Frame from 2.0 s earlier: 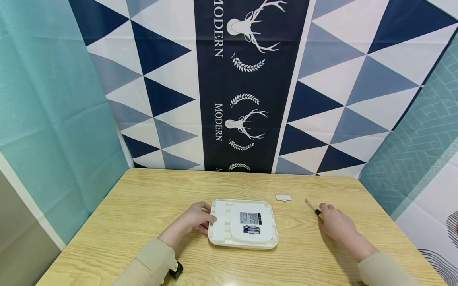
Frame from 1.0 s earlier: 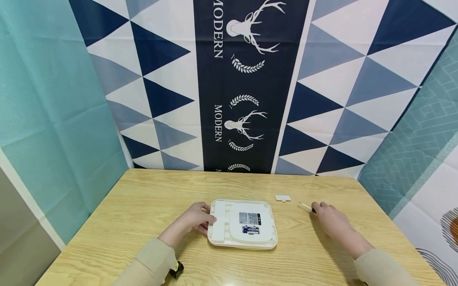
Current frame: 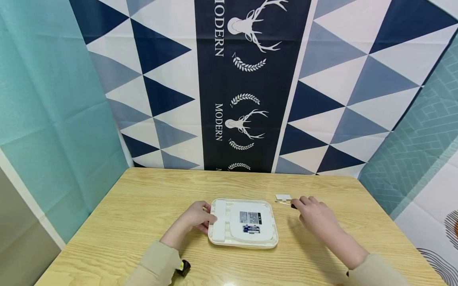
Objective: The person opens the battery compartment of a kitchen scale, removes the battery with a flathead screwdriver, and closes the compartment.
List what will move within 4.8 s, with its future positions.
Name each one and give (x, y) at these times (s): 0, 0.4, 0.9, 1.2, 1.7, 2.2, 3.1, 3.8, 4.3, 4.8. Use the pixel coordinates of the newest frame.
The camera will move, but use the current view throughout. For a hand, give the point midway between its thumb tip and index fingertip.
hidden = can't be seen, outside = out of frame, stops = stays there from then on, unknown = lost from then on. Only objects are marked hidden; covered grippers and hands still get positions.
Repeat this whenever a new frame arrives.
yellow-handled flathead screwdriver: (295, 207) (287, 209) (280, 213) (278, 217) (276, 222) (274, 222) (268, 222) (270, 223) (273, 223) (276, 229)
right hand: (305, 208) (299, 209) (293, 214) (290, 215) (288, 220) (285, 220) (280, 218) (282, 221) (284, 223) (289, 228)

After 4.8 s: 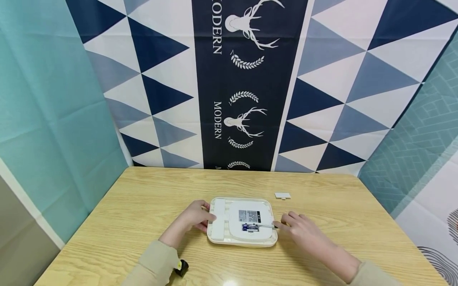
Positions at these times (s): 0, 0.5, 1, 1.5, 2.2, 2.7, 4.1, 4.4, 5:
yellow-handled flathead screwdriver: (276, 227) (276, 227) (277, 228) (279, 227) (277, 228) (274, 226) (261, 223) (262, 224) (273, 227)
right hand: (288, 226) (288, 226) (289, 226) (290, 226) (290, 225) (286, 224) (274, 219) (276, 221) (283, 225)

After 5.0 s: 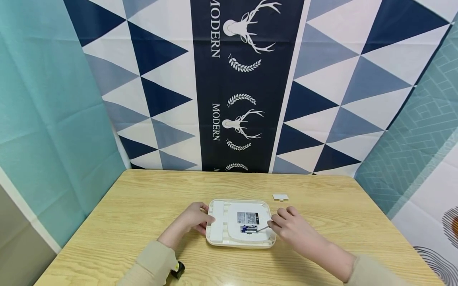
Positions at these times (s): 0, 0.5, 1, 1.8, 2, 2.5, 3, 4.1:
yellow-handled flathead screwdriver: (270, 226) (273, 228) (275, 231) (276, 233) (276, 233) (276, 230) (279, 227) (294, 208)
right hand: (280, 224) (283, 227) (285, 230) (288, 232) (288, 232) (286, 227) (289, 226) (303, 207)

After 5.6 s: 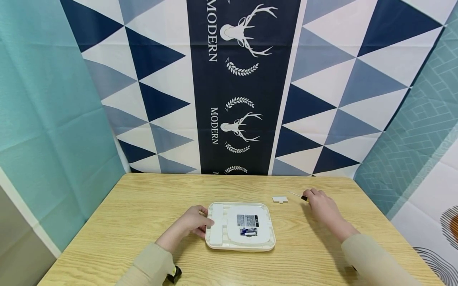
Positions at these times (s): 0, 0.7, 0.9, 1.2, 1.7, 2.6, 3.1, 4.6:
right hand: (315, 197) (316, 202) (316, 204) (315, 204) (315, 204) (308, 199) (300, 200) (268, 219)

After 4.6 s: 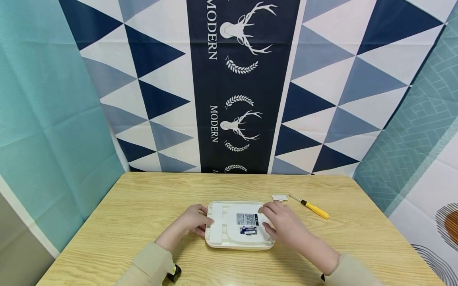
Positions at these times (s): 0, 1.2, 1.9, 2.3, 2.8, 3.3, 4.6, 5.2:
blue and silver battery: (250, 233) (250, 233) (248, 232) (248, 231) (249, 228) (258, 224) (276, 211) (282, 212)
right hand: (269, 218) (259, 231) (258, 229) (258, 229) (264, 225) (273, 219) (288, 210) (294, 210)

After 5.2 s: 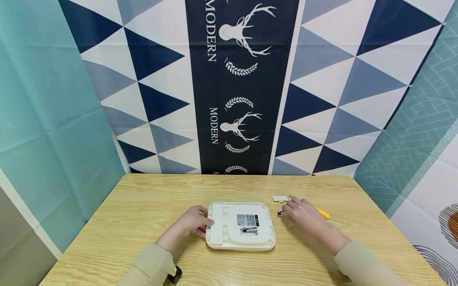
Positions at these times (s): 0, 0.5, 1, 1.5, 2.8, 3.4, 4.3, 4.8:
right hand: (294, 212) (296, 212) (293, 211) (292, 210) (291, 204) (286, 204) (270, 214) (264, 224)

